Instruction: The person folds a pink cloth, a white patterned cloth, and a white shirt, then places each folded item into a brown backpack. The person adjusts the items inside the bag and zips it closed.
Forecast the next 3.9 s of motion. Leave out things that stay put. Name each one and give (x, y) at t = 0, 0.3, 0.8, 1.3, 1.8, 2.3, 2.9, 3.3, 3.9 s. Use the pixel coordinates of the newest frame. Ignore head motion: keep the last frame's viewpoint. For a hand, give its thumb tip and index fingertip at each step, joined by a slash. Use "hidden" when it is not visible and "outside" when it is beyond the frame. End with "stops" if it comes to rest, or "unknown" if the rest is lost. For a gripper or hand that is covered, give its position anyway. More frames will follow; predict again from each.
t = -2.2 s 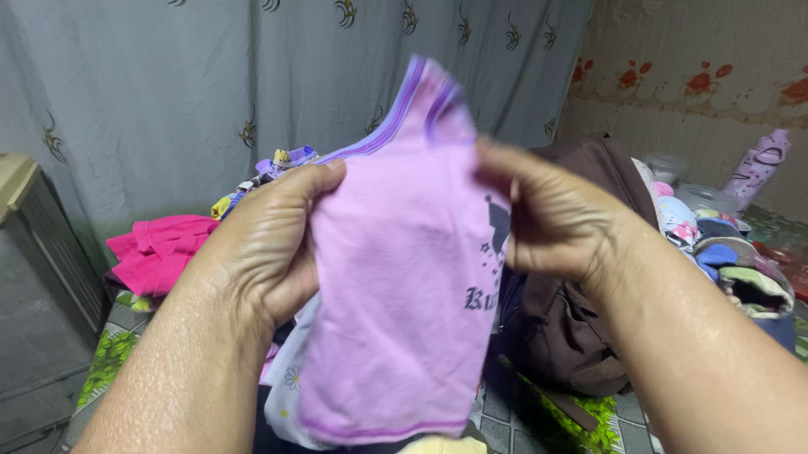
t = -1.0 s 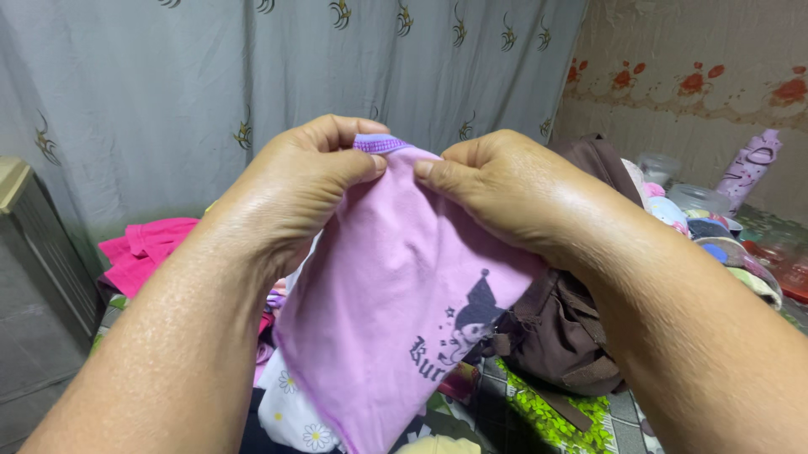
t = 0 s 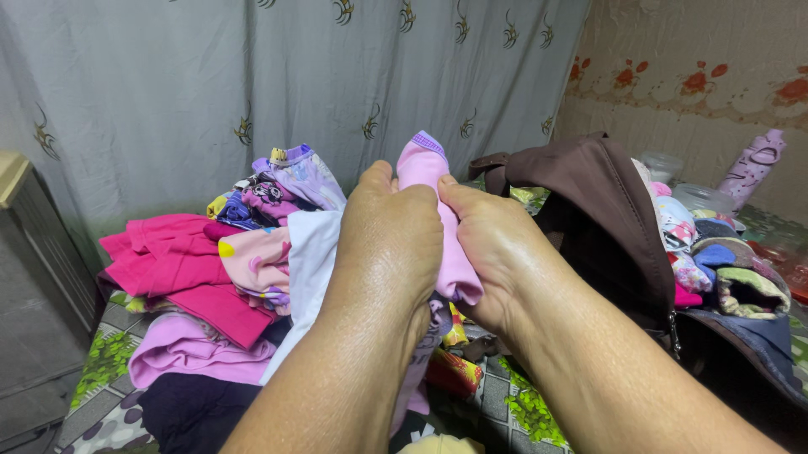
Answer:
pink top with purple trim: (449, 252) (425, 257) (436, 298) (464, 254) (436, 223) (395, 164) (449, 254) (453, 262) (398, 212)
left hand: (424, 191)/(421, 170) (381, 132)/(433, 159) (414, 157)/(414, 204) (434, 199)/(404, 203) (448, 213)/(409, 167) (393, 173)/(378, 178) (398, 194)/(425, 186) (430, 204)/(409, 177) (439, 217)/(381, 199)
right hand: (439, 176)/(403, 191) (416, 166)/(386, 189) (431, 163)/(398, 205) (465, 170)/(424, 192) (433, 190)/(412, 208) (422, 188)/(398, 225) (448, 189)/(418, 211) (449, 200)/(419, 205) (435, 220)/(426, 250)

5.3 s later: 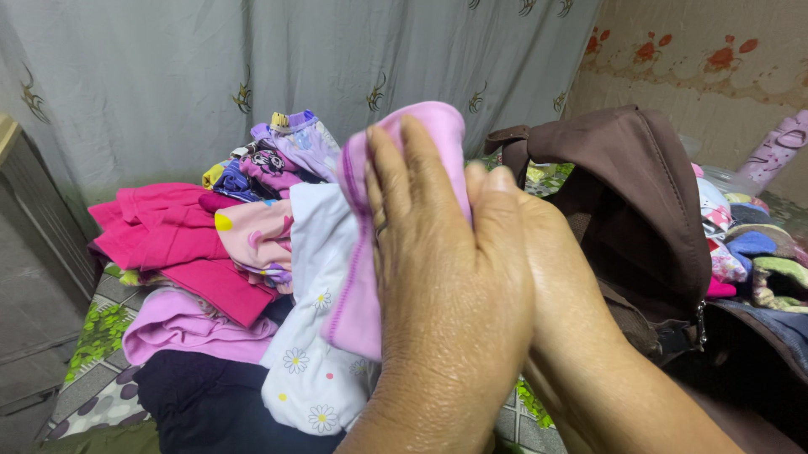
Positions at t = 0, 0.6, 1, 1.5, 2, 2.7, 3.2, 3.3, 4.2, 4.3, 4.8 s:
pink top with purple trim: (436, 170) (472, 246) (493, 254) (485, 272) (545, 268) (738, 215) (792, 195) (796, 196) (725, 134) (727, 132) (785, 111)
left hand: (498, 178)/(396, 124) (442, 179)/(407, 143) (449, 181)/(437, 141) (437, 189)/(455, 149) (513, 174)/(513, 135) (749, 139)/(771, 150) (798, 128)/(715, 115) (807, 147)/(736, 132) (654, 140)/(640, 121) (658, 144)/(643, 126) (681, 140)/(662, 124)
right hand: (486, 166)/(431, 188) (489, 160)/(452, 179) (495, 163)/(446, 176) (484, 183)/(459, 185) (545, 175)/(505, 197) (782, 126)/(715, 144) outside/(766, 157) outside/(771, 162) (727, 138)/(719, 113) (730, 139)/(722, 114) (778, 123)/(784, 95)

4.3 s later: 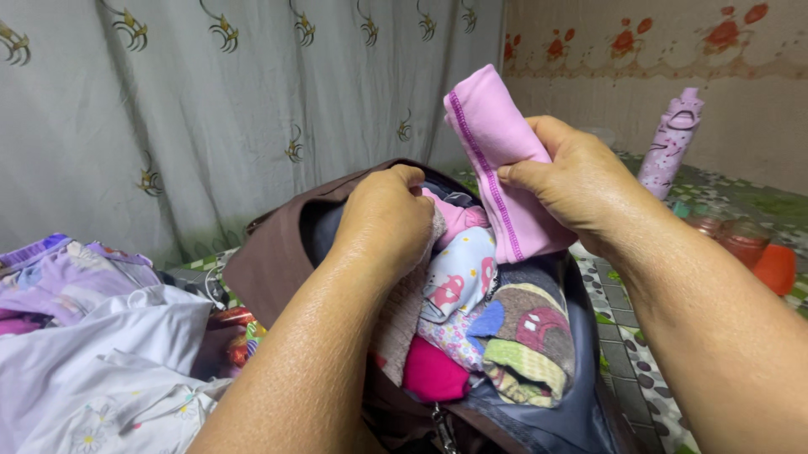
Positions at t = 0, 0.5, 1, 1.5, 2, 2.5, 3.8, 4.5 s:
pink top with purple trim: (505, 166) (564, 129) (500, 108) (440, 166) (471, 187) (473, 193) (492, 197) (475, 194)
brown backpack: (404, 315) (404, 315) (404, 315) (404, 315) (404, 315) (404, 315) (420, 269) (436, 230)
left hand: (424, 198)/(419, 175) (444, 191)/(437, 169) (437, 187)/(427, 173) (423, 177)/(417, 170) (425, 178)/(429, 153) (434, 184)/(428, 160) (455, 184)/(452, 181) (456, 224)/(432, 205)
right hand: (503, 177)/(500, 145) (556, 147)/(563, 109) (499, 128)/(504, 86) (453, 197)/(433, 156) (483, 178)/(452, 177) (454, 191)/(442, 174) (461, 143)/(454, 142) (504, 102)/(493, 102)

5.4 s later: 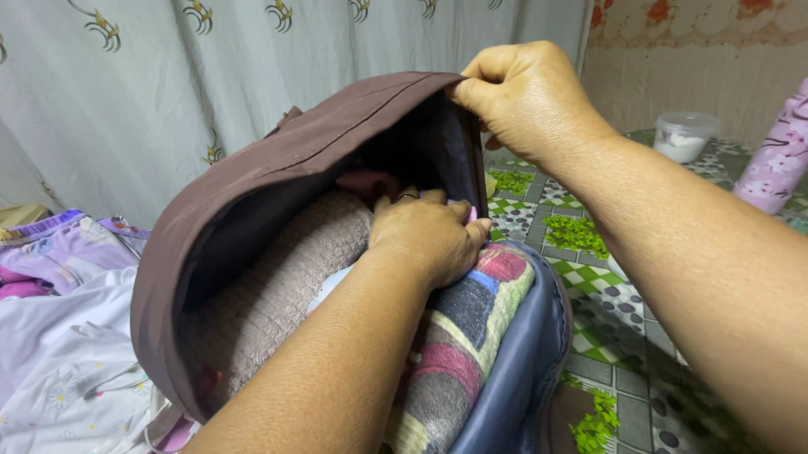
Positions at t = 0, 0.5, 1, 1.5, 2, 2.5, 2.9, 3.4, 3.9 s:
pink top with purple trim: (467, 214) (459, 210) (448, 205) (432, 219) (432, 219) (432, 219) (432, 219) hidden hidden
white daisy-print shirt: (76, 404) (76, 404) (76, 404) (76, 404) (76, 404) (76, 404) (76, 404) (147, 415) (144, 421)
brown backpack: (347, 265) (360, 268) (359, 277) (372, 280) (94, 387) stops
left hand: (490, 225)/(468, 213) (476, 238)/(443, 204) (460, 249)/(443, 198) (436, 297)/(422, 244) (375, 295)/(383, 226) (98, 351)/(145, 299) (19, 425)/(70, 393) (59, 384)/(78, 346) (102, 365)/(115, 358)
right hand: (459, 90)/(456, 97) (464, 92)/(460, 102) (464, 104)/(459, 105) (472, 120)/(465, 106) (418, 122)/(401, 121) (97, 226)/(96, 228) (27, 367)/(41, 359) (89, 399)/(101, 397) (78, 417)/(125, 363)

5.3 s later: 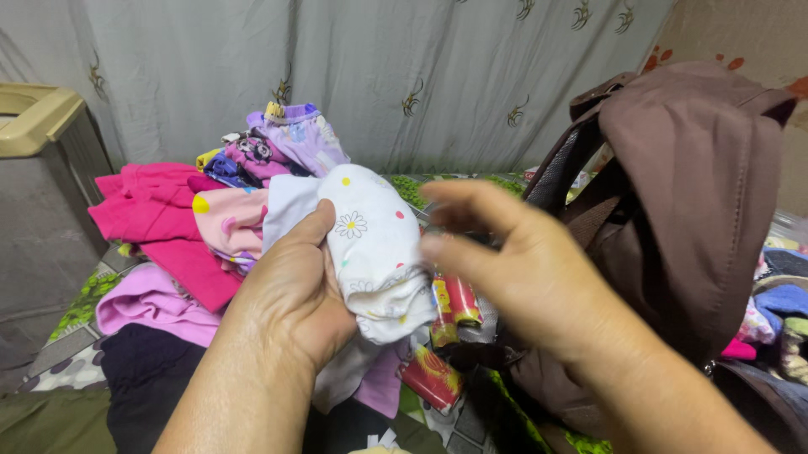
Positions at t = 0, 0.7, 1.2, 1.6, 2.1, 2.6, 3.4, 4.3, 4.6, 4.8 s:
white daisy-print shirt: (372, 259) (413, 279) (396, 282) (382, 254) (340, 299) (314, 308) (311, 307) (310, 295) (328, 290) (339, 284)
left hand: (325, 202)/(374, 200) (393, 237)/(415, 192) (280, 203)/(280, 221) (204, 169)/(232, 188) (234, 193)/(234, 194) (252, 343)/(227, 355) (241, 368)/(242, 359) (235, 158)/(260, 116) (348, 104)/(363, 58) (352, 52)/(363, 21)
right hand: (438, 255)/(432, 207) (485, 160)/(456, 169) (552, 153)/(517, 157) (556, 154)/(517, 155) (454, 193)/(439, 203) (399, 298)/(398, 310) (373, 327)/(373, 329) (405, 237)/(411, 238) (336, 232)/(380, 219) (378, 241)/(389, 229)

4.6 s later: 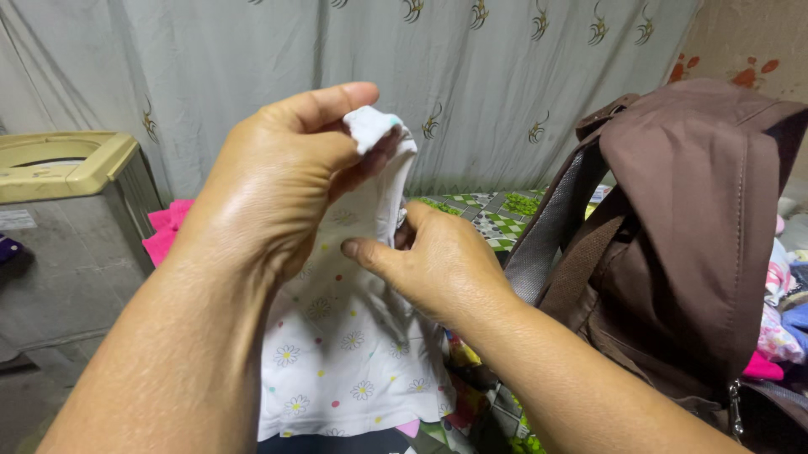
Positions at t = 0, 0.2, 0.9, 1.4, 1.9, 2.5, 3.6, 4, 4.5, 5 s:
white daisy-print shirt: (347, 309) (358, 303) (362, 268) (391, 274) (383, 294) (377, 294) (443, 234) (472, 215) (474, 223) (492, 232)
left hand: (357, 138)/(371, 95) (359, 93)/(369, 64) (227, 120)/(246, 141) (256, 119)/(296, 141) (343, 129)/(366, 156) (377, 163)/(381, 137) (412, 166)/(427, 148) (459, 172)/(406, 151) (470, 138)/(422, 112) (456, 170)/(491, 169)
right hand: (351, 255)/(395, 240) (393, 261)/(404, 249) (486, 199)/(466, 194) (527, 130)/(485, 154) (444, 148)/(430, 168) (439, 152)/(413, 149) (434, 54)/(419, 45) (460, 24)/(453, 21) (473, 19)/(463, 34) (505, 37)/(474, 71)

